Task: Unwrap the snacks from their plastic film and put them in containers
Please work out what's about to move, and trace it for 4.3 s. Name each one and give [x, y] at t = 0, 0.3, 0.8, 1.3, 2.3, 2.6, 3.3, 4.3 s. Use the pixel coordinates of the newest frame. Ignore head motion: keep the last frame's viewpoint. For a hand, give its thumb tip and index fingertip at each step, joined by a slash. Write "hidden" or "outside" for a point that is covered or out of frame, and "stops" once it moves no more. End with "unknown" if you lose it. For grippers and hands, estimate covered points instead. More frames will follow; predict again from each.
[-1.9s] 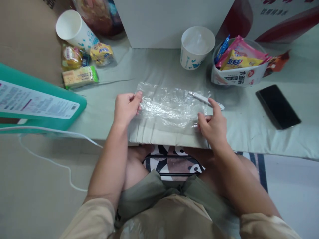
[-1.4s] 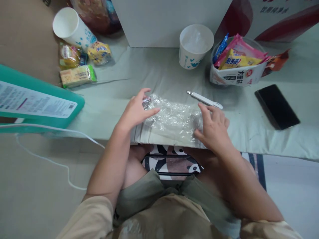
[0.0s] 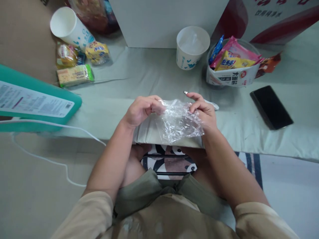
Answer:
clear plastic film: [178, 119] [173, 114] [172, 107] [172, 108] [193, 37] [211, 30] [273, 8] outside
white paper cup with blue print: [192, 47] [192, 47] [192, 47] [192, 47] [192, 47] [193, 41] [260, 12] outside
clear bowl of colorful snack packets: [234, 64] [234, 64] [234, 64] [234, 64] [234, 64] [234, 64] outside outside
left hand: [158, 99]/[161, 111] [166, 107]/[164, 100] [167, 104]/[168, 101] [161, 107]/[160, 96] [191, 39]/[191, 40] [197, 57]/[192, 51] [249, 35]/[250, 36] outside
right hand: [187, 108]/[185, 115] [183, 105]/[194, 84] [179, 111]/[178, 108] [182, 110]/[185, 104] [224, 83]/[212, 89] [250, 87]/[251, 90] [315, 84]/[314, 82] outside

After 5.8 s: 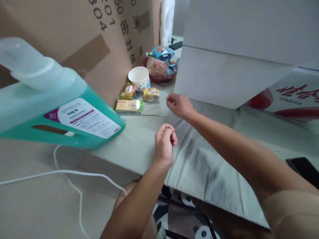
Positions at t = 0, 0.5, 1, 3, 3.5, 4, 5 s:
translucent red plastic bowl: [162, 71] [161, 64] [160, 56] [299, 133] [284, 127] stops
white paper cup with blue print: [139, 78] [139, 78] [139, 78] [139, 78] [139, 78] [129, 60] [260, 133]
left hand: [176, 129]/[174, 132] [175, 127]/[174, 132] [173, 126]/[173, 131] [210, 134]/[206, 137] [199, 130]/[197, 136] [198, 129]/[196, 135] [210, 134]/[215, 120]

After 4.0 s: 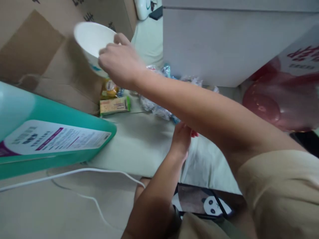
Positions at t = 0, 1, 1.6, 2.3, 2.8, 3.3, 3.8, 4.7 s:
white paper cup with blue print: [96, 46] [267, 113] [251, 114] [263, 118] stops
white utility knife: [242, 136] [242, 136] [242, 136] [242, 136] [242, 136] [242, 136] [242, 136] [244, 144]
bunch of red snack sticks: [214, 111] [214, 111] [212, 123] [222, 127] [217, 126] [226, 147] [224, 141] [201, 128]
clear plastic film: [218, 113] [218, 113] [216, 125] [223, 130] [225, 132] [231, 149] [230, 142] [206, 128]
left hand: [197, 122]/[196, 130] [211, 122]/[216, 106] [207, 128]/[207, 128] [232, 137]/[223, 131] [240, 146]/[199, 106] [237, 152]/[221, 121] [231, 137]/[221, 133] [211, 128]/[201, 120]
right hand: [115, 70]/[112, 79] [292, 136]/[281, 127] [267, 134]/[264, 124] [218, 141]/[216, 126] [242, 153]/[244, 127] [238, 149]/[231, 143] [238, 153]/[232, 150] [239, 147]/[232, 140]

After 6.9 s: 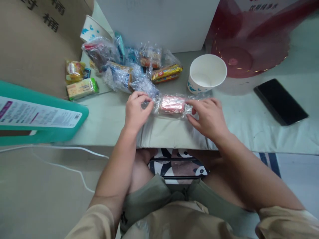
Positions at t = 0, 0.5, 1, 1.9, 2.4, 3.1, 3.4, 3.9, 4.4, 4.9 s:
white paper cup with blue print: [207, 74] [207, 74] [207, 74] [207, 74] [207, 74] [207, 74] [207, 74] [207, 74] [207, 74] [201, 65]
bunch of red snack sticks: [172, 105] [173, 109] [171, 110] [167, 107] [179, 106] [261, 37] [241, 67] stops
clear plastic film: [172, 106] [173, 114] [181, 120] [168, 119] [168, 120] [184, 124] [182, 124] [176, 121] [182, 120] [182, 121]
left hand: [152, 103]/[151, 101] [140, 89]/[139, 99] [150, 110]/[142, 114] [152, 108]/[150, 101] [151, 108]/[148, 105] [154, 108]/[149, 103] [153, 108]/[149, 103] [153, 109]/[149, 104] [158, 110]/[154, 105] [160, 109]/[156, 105]
right hand: [190, 114]/[186, 107] [180, 125]/[171, 123] [173, 140]/[167, 138] [176, 119]/[166, 99] [176, 112]/[170, 100] [252, 39]/[248, 37] [236, 51]/[244, 41] [190, 94]/[194, 70] [205, 96]/[207, 76] [201, 76]/[199, 71]

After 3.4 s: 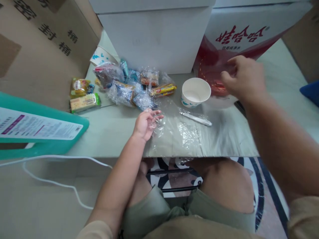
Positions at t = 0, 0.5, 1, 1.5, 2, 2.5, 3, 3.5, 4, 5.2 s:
white paper cup with blue print: [195, 93] [195, 93] [195, 93] [191, 85] stops
clear plastic film: [179, 133] [174, 130] [176, 130] [174, 133] [169, 128] [177, 131] [179, 130] [180, 130] [177, 129] [176, 128]
left hand: [154, 119]/[150, 115] [154, 120]/[150, 116] [158, 121]/[155, 117] [160, 120]/[156, 117] [151, 115]/[150, 115] [150, 136]/[152, 139] [142, 142]/[156, 142] [144, 132]/[143, 133] [148, 120]/[147, 123] [164, 115]/[172, 116]
right hand: [217, 76]/[222, 70] [185, 107]/[187, 89] [197, 109]/[197, 93] [192, 93]/[191, 89] [176, 160]/[168, 138] [205, 137]/[190, 132] [216, 150]/[196, 144] [220, 138]/[211, 144] [209, 125]/[214, 114] [185, 127]/[182, 127]

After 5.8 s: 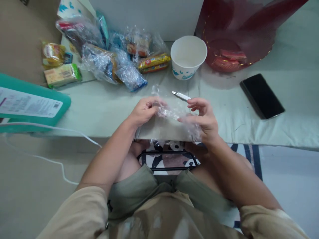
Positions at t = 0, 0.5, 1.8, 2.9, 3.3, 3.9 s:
clear plastic film: [174, 118] [169, 119] [173, 109] [184, 73] [189, 56] [189, 56]
film-wrapped yellow snack packets: [154, 63] [154, 63] [154, 63] [158, 60] [160, 59] outside
left hand: [165, 107]/[164, 105] [155, 100]/[157, 102] [154, 100]/[156, 96] [190, 70]/[194, 67] [156, 67]/[155, 58] [135, 10]/[129, 8]

